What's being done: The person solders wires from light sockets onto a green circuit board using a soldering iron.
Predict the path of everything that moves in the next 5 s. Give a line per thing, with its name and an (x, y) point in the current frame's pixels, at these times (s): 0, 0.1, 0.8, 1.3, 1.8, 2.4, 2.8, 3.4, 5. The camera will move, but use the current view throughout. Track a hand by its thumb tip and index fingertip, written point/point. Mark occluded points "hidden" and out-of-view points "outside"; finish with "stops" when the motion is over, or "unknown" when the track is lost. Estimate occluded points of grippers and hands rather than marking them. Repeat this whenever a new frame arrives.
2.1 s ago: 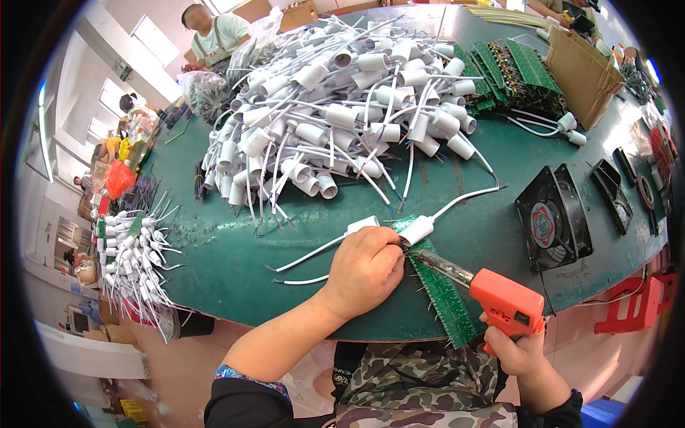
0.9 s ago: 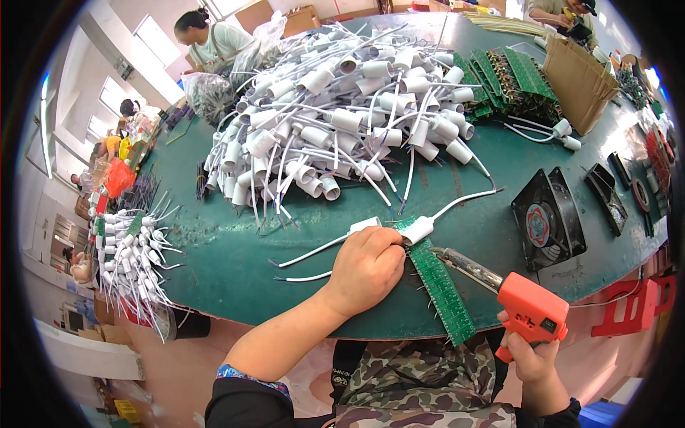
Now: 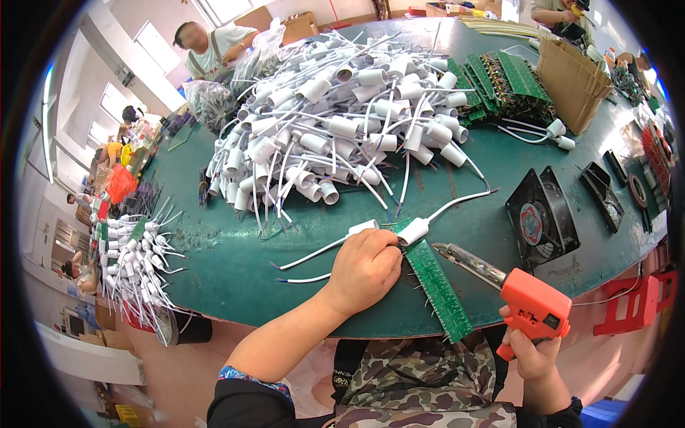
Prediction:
orange soldering gun: (530, 303) (530, 303) (539, 297) (544, 296) (542, 296) (547, 301) (542, 307) (539, 311) (526, 307)
white light socket with cable: (362, 264) (361, 264) (359, 249) (369, 254) stops
white light socket with cable: hidden hidden hidden hidden (297, 170) (288, 225) (370, 280) (370, 292) (370, 287)
left hand: (395, 258)/(394, 256) (394, 258)/(393, 256) (376, 258)/(389, 246) (302, 186)/(305, 175) (293, 193)/(304, 170) (319, 239)/(288, 215) (386, 289)/(380, 268) (386, 290)/(383, 279) (398, 270)/(400, 267)
right hand: (513, 335)/(520, 298) (512, 336)/(520, 298) (523, 332)/(531, 296) (528, 329)/(539, 292) (527, 328)/(539, 292) (531, 334)/(540, 297) (523, 342)/(532, 306) (521, 345)/(530, 308) (509, 342)/(516, 307)

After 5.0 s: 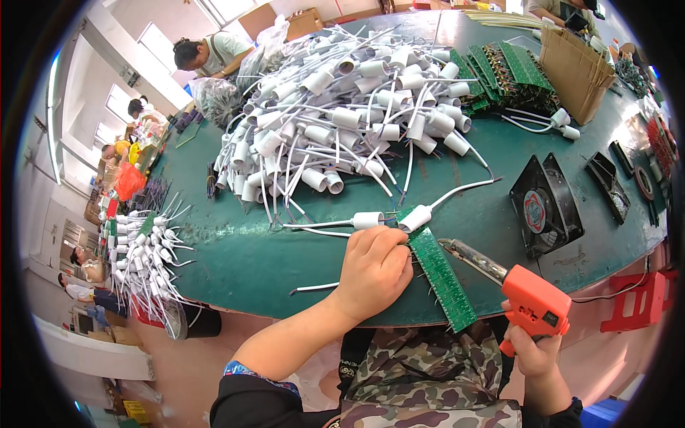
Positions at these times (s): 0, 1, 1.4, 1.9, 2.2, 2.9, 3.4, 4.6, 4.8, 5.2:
orange soldering gun: (531, 297) (505, 298) (502, 297) (501, 297) (500, 297) (515, 295) (521, 298) (513, 299) (506, 298) (499, 294)
right hand: (513, 333)/(521, 297) (496, 328)/(495, 302) (494, 327)/(494, 302) (495, 326)/(494, 304) (494, 325)/(494, 306) (501, 333)/(509, 295) (506, 333)/(516, 294) (500, 335)/(504, 301) (495, 331)/(497, 301) (490, 324)/(491, 301)

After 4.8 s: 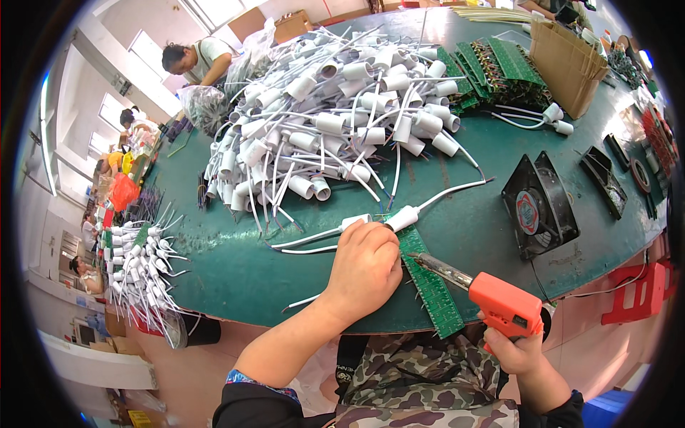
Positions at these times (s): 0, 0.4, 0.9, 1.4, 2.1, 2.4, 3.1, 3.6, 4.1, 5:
orange soldering gun: (500, 302) (493, 298) (493, 299) (512, 300) (528, 300) (531, 302) (550, 292) (563, 288) (562, 294) (543, 315)
white light socket with cable: (366, 275) (366, 275) (366, 275) (366, 274) (367, 275) (374, 274) (365, 224) (423, 244) stops
white light socket with cable: hidden hidden hidden hidden hidden hidden hidden hidden (329, 116) (382, 284)
left hand: (392, 259)/(391, 257) (392, 260)/(393, 258) (392, 259)/(393, 258) (392, 258)/(393, 258) (393, 257)/(393, 256) (391, 267)/(392, 257) (400, 257)/(404, 246) (363, 194)/(368, 178) (328, 138)/(337, 117) (400, 290)/(399, 274)
right hand: (489, 335)/(490, 305) (484, 328)/(484, 305) (485, 328)/(485, 309) (498, 337)/(506, 299) (512, 335)/(520, 297) (514, 338)/(522, 301) (531, 326)/(543, 287) (545, 320)/(556, 286) (542, 327)/(553, 291) (522, 350)/(531, 311)

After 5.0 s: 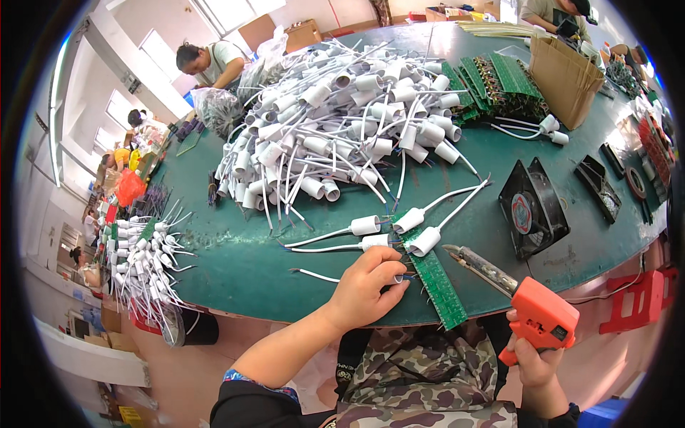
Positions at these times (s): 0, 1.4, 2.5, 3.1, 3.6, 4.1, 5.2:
orange soldering gun: (538, 309) (500, 308) (497, 306) (496, 308) (514, 314) (519, 313) (519, 316)
left hand: (402, 286)/(402, 271) (401, 272)/(402, 267) (401, 272)/(402, 267) (402, 272)/(403, 268) (402, 272)/(402, 267) (402, 271)/(403, 267) (401, 278)/(402, 270)
right hand: (519, 342)/(526, 306) (487, 339)/(492, 312) (487, 334)/(487, 312) (487, 336)/(488, 313) (496, 346)/(498, 319) (501, 345)/(506, 314) (501, 348)/(509, 317)

